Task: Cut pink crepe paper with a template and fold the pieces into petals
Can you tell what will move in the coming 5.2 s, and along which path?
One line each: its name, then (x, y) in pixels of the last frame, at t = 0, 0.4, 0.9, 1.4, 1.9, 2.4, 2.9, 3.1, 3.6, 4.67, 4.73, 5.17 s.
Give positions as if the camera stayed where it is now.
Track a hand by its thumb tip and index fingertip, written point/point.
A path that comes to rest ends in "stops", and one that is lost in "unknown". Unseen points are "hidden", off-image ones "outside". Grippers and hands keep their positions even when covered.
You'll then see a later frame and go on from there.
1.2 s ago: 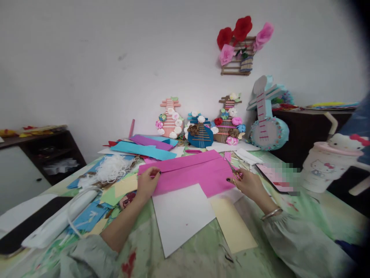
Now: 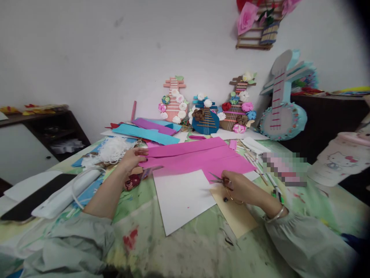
large pink crepe paper sheet: (195, 157) (195, 156) (193, 156) (187, 157) stops
pale yellow rectangular template: (235, 212) (235, 212) (229, 171) (217, 169) (217, 170) stops
gold-handled scissors: (224, 183) (226, 182) (253, 162) (244, 161) (241, 162) (240, 162) (238, 162) stops
left hand: (149, 160)/(149, 152) (146, 161)/(146, 155) (142, 159)/(144, 151) (199, 185)/(201, 175) (207, 194)/(208, 181) stops
right hand: (232, 189)/(225, 184) (233, 189)/(231, 185) (238, 163)/(247, 164) (233, 167)/(241, 163) (234, 171)/(237, 164) (236, 172)/(236, 165) stops

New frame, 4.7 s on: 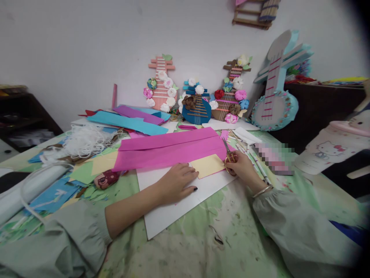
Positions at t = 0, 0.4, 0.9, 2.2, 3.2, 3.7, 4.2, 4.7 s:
pale yellow rectangular template: (206, 165) (206, 165) (207, 166) hidden (216, 162) (217, 164) stops
gold-handled scissors: (229, 154) (229, 154) (231, 157) (231, 157) (257, 173) (253, 181) (247, 183) (248, 182)
right hand: (227, 165)/(227, 158) (227, 166)/(227, 159) (229, 165)/(229, 160) (230, 166)/(230, 162) (250, 165)/(254, 181) (249, 174)/(253, 191) (237, 176)/(241, 191) (243, 174)/(243, 191)

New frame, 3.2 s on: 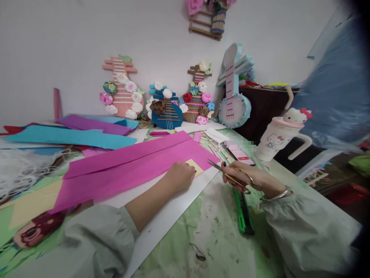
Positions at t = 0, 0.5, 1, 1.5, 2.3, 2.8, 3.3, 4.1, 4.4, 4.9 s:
pale yellow rectangular template: (191, 168) (192, 169) (194, 170) (194, 170) (187, 170) (179, 172) stops
gold-handled scissors: (227, 174) (225, 182) (220, 185) (221, 183) (218, 178) (218, 175) (221, 174) (214, 172) stops
left hand: (193, 172)/(189, 176) (190, 170)/(191, 172) (199, 175)/(195, 172) (199, 174)/(195, 171) (201, 174)/(195, 171) (196, 173)/(197, 172) (195, 172)/(196, 167) (197, 173)/(198, 166) stops
right hand: (220, 167)/(225, 181) (220, 176)/(226, 191) (210, 180)/(216, 193) (216, 176)/(219, 192) (212, 175)/(215, 187) (213, 172)/(217, 184) (217, 170)/(221, 185) (208, 168)/(214, 181) stops

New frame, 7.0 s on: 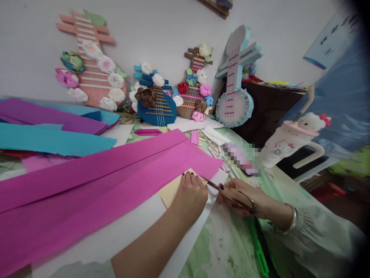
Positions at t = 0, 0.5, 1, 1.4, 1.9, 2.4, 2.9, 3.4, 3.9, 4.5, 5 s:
gold-handled scissors: (223, 192) (224, 193) (223, 192) (221, 191) (222, 192) (220, 191) (220, 191) (220, 190) (218, 188) stops
right hand: (215, 193)/(221, 204) (216, 192)/(223, 205) (217, 191)/(222, 205) (215, 192)/(221, 205) (214, 191)/(221, 205) (213, 193)/(221, 205) (213, 191)/(223, 205) (212, 191)/(222, 204) (211, 189)/(220, 203) stops

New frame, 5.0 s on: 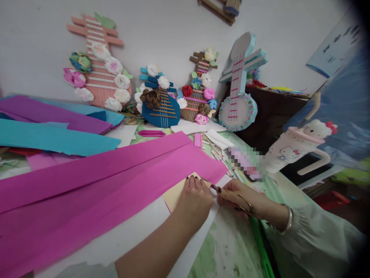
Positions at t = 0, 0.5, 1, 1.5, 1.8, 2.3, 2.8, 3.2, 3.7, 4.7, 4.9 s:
gold-handled scissors: (221, 192) (221, 192) (219, 187) (220, 190) (219, 190) (218, 188) stops
left hand: (200, 194)/(202, 181) (201, 192)/(202, 181) (201, 192)/(203, 181) (203, 191)/(203, 183) (203, 191)/(204, 183) (202, 192)/(204, 185) (203, 193)/(204, 188) (203, 192)/(205, 184) (204, 193)/(207, 185) stops
right hand: (215, 192)/(224, 207) (214, 191)/(223, 207) (214, 185)/(220, 202) (215, 187)/(219, 204) (213, 185)/(217, 203) (212, 185)/(219, 201) (208, 187)/(220, 201) (210, 185)/(219, 201) (207, 187)/(226, 200) stops

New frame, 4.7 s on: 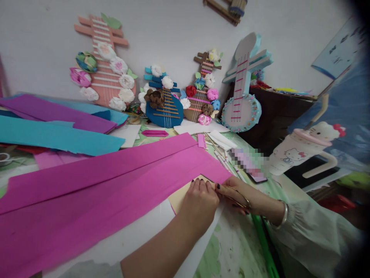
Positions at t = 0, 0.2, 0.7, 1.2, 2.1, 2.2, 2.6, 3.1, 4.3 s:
large pink crepe paper sheet: (127, 185) (127, 185) (127, 185) (135, 183) (142, 231) (143, 240) (144, 267) (139, 277) (155, 235)
pale yellow rectangular template: (183, 194) (183, 194) (184, 193) (184, 198) outside outside hidden hidden hidden
gold-handled scissors: (220, 189) (220, 189) (239, 189) (229, 181) outside outside outside outside (214, 182)
left hand: (208, 195)/(210, 189) (208, 195)/(210, 188) (206, 196)/(208, 189) (206, 202)/(207, 193) outside outside unknown
right hand: (212, 189)/(230, 203) (212, 189)/(229, 202) (233, 185)/(235, 200) (226, 188)/(224, 181) outside outside unknown

